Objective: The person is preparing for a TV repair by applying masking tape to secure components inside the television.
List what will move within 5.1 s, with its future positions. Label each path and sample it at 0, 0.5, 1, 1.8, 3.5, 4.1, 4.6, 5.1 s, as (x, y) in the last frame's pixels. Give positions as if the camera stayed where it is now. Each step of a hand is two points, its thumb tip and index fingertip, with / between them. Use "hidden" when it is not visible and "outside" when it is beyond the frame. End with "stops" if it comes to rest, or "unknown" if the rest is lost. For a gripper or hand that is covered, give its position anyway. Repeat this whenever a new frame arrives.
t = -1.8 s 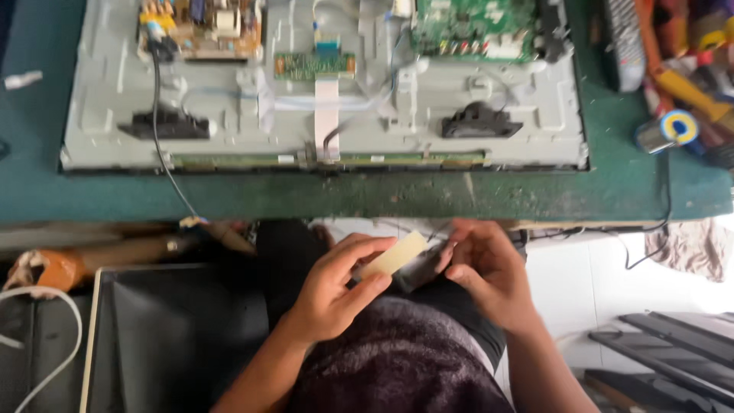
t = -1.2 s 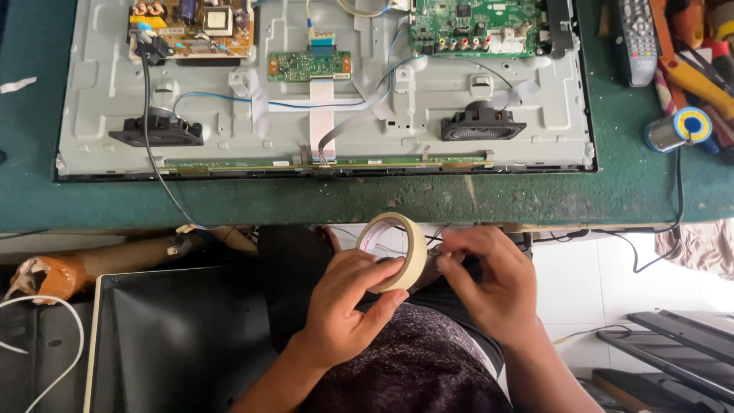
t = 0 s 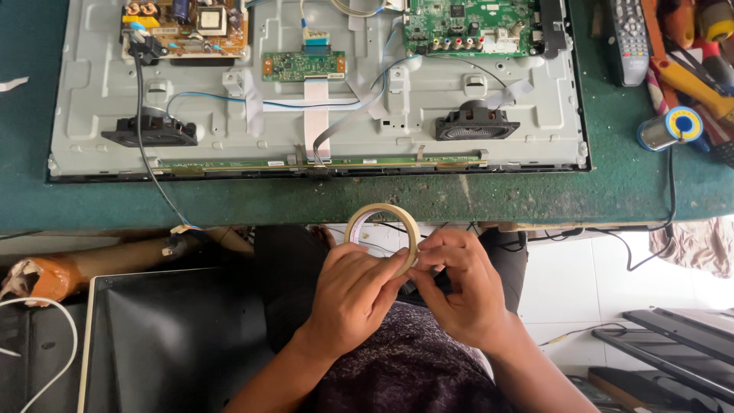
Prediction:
roll of masking tape: (382, 239) (374, 239) (373, 238) (370, 241) hidden (366, 247) (373, 257) (363, 269)
red utility knife: hidden hidden hidden hidden hidden outside (662, 183) (418, 291)
left hand: (404, 277)/(407, 260) (402, 277)/(399, 261) (398, 276)/(396, 257) (401, 278)/(392, 255) unknown
right hand: (416, 275)/(427, 267) (413, 271)/(429, 251) (412, 268)/(429, 246) (403, 273)/(410, 243) outside outside (705, 144)/(663, 143) (442, 281)/(429, 260)

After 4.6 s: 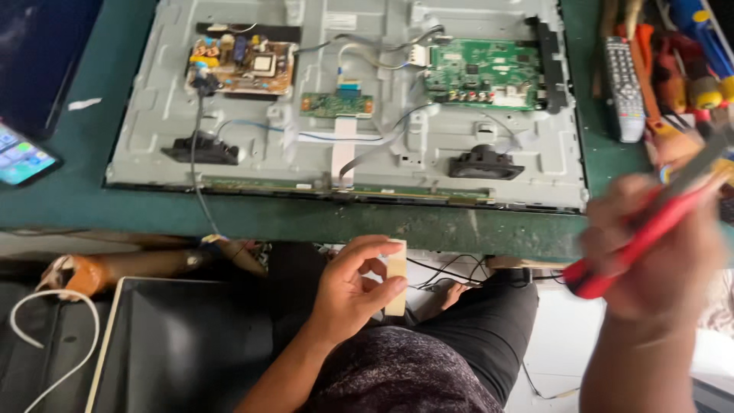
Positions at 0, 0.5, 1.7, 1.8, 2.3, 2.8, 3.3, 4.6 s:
roll of masking tape: (392, 278) (388, 283) (390, 114) (358, 47) (392, 74) (374, 85) stops
red utility knife: (648, 224) (443, 297) (603, 168) (608, 143) (515, 97) (503, 127) stops
small piece of masking tape: hidden hidden hidden hidden hidden (409, 176) (427, 195) (494, 196)
left hand: (405, 288)/(401, 256) (401, 296)/(397, 263) (406, 144)/(422, 90) (394, 97)/(438, 48) (411, 101)/(414, 68) (381, 188)/(396, 138) (417, 204)/(444, 161) (430, 228)/(432, 198)
right hand: (691, 197)/(657, 194) (455, 306)/(444, 284) (600, 166)/(613, 147) (604, 132)/(617, 122) (509, 127)/(514, 94) (489, 158)/(492, 134) (434, 201)/(445, 191) (503, 207)/(510, 207)

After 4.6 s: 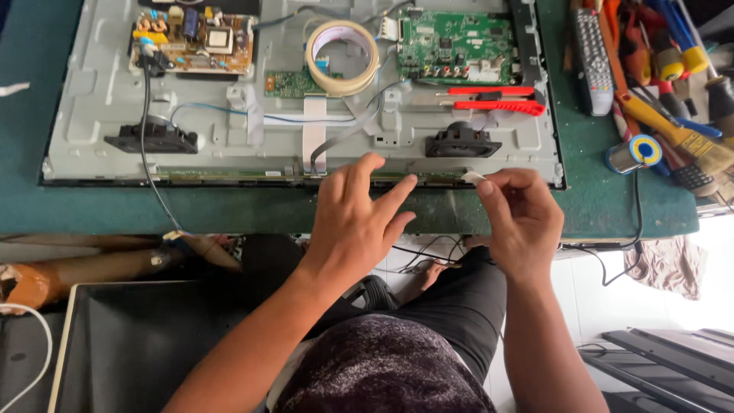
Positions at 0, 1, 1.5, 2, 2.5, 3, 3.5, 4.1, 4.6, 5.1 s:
small piece of masking tape: (474, 178) (415, 172) (415, 169) (415, 165) (412, 163) (412, 164) (409, 165) (412, 165) (409, 157) hidden
left hand: (410, 214)/(411, 182) (394, 192)/(391, 180) (405, 174)/(397, 171) (406, 171)/(394, 175) (404, 168)/(392, 173) (403, 168)/(389, 174) (405, 171)/(389, 166) (387, 176)/(401, 171) (401, 166)/(383, 174) (393, 164)/(385, 169)
right hand: (483, 188)/(490, 189) (429, 176)/(428, 178) (427, 175)/(426, 177) (426, 174)/(430, 179) (425, 173)/(430, 179) (424, 174)/(430, 180) (423, 174)/(448, 178) (422, 179)/(413, 168) (419, 159)/(417, 173) (417, 159)/(432, 168)

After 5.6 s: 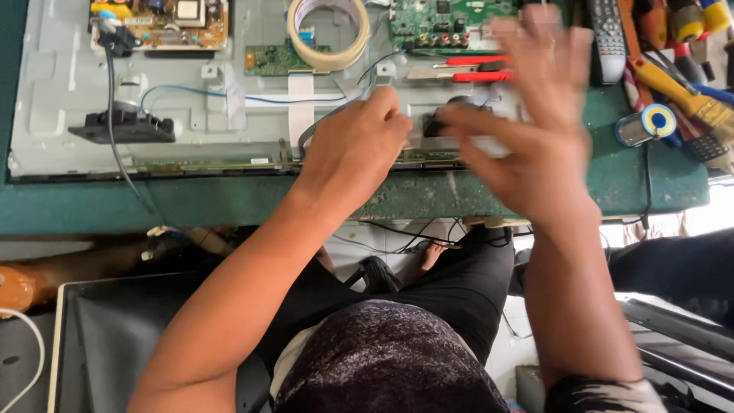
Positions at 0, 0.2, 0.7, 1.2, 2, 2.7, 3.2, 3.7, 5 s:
small piece of masking tape: hidden hidden (407, 141) (407, 141) (407, 141) (407, 141) (403, 137) (398, 133) (394, 131)
left hand: (395, 133)/(382, 144) (376, 148)/(382, 156) (389, 173)/(386, 162) (390, 172)/(387, 162) (386, 168)/(385, 157) (387, 160)/(382, 158) (379, 166)/(374, 172) (370, 169)/(371, 172) (369, 166)/(373, 172)
right hand: (460, 119)/(456, 122) (581, 137)/(582, 135) (536, 157)/(544, 153) (537, 159)/(539, 158) (534, 166)/(540, 167) (528, 157)/(533, 154) (414, 148)/(410, 131) (414, 142)/(417, 145) (413, 144)/(420, 144)

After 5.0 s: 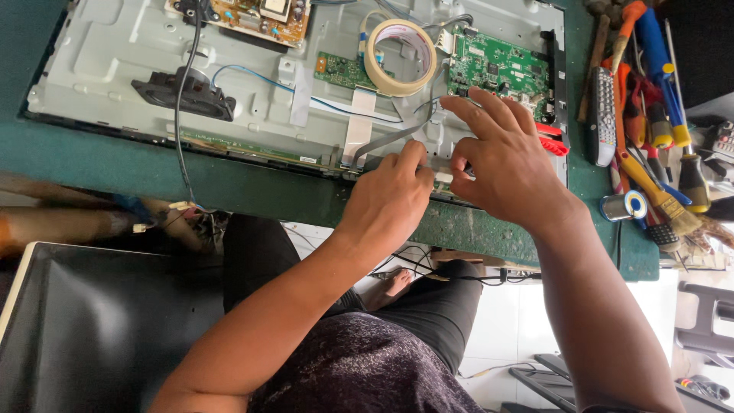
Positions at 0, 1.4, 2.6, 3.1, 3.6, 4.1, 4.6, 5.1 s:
small piece of masking tape: (442, 165) (442, 177) (442, 175) (442, 177) (443, 175) (443, 173) (448, 170) (518, 146)
left hand: (411, 191)/(415, 196) (438, 192)/(422, 188) stops
right hand: (459, 181)/(464, 182) (458, 174)/(464, 185) (456, 182)/(454, 181) (454, 174)/(459, 181) (458, 173)/(459, 180) (462, 171)/(461, 178) (463, 166)/(464, 172) (504, 159)/(503, 156)

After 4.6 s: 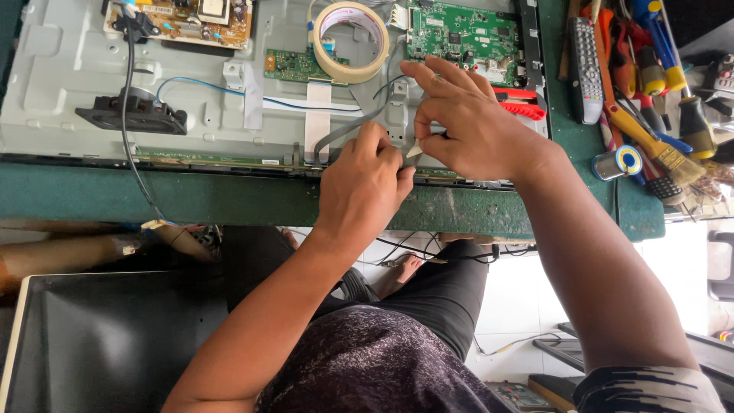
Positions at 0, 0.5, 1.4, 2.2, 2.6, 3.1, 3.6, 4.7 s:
small piece of masking tape: (414, 150) (476, 115) (469, 196) (440, 175) (453, 151) (434, 157) (424, 157) (417, 158)
left hand: (407, 178)/(390, 176) (407, 175)/(388, 183) (454, 199)/(449, 168) (432, 181)/(433, 154) (409, 189)/(415, 167) (417, 200)/(416, 170) (406, 194)/(398, 176) (408, 190)/(394, 178)
right hand: (428, 144)/(430, 150) (463, 131)/(460, 128) (495, 207)/(483, 199) (449, 180)/(458, 177) (463, 154)/(471, 153) (447, 156)/(456, 156) (431, 157)/(442, 159) (425, 152)/(437, 156)

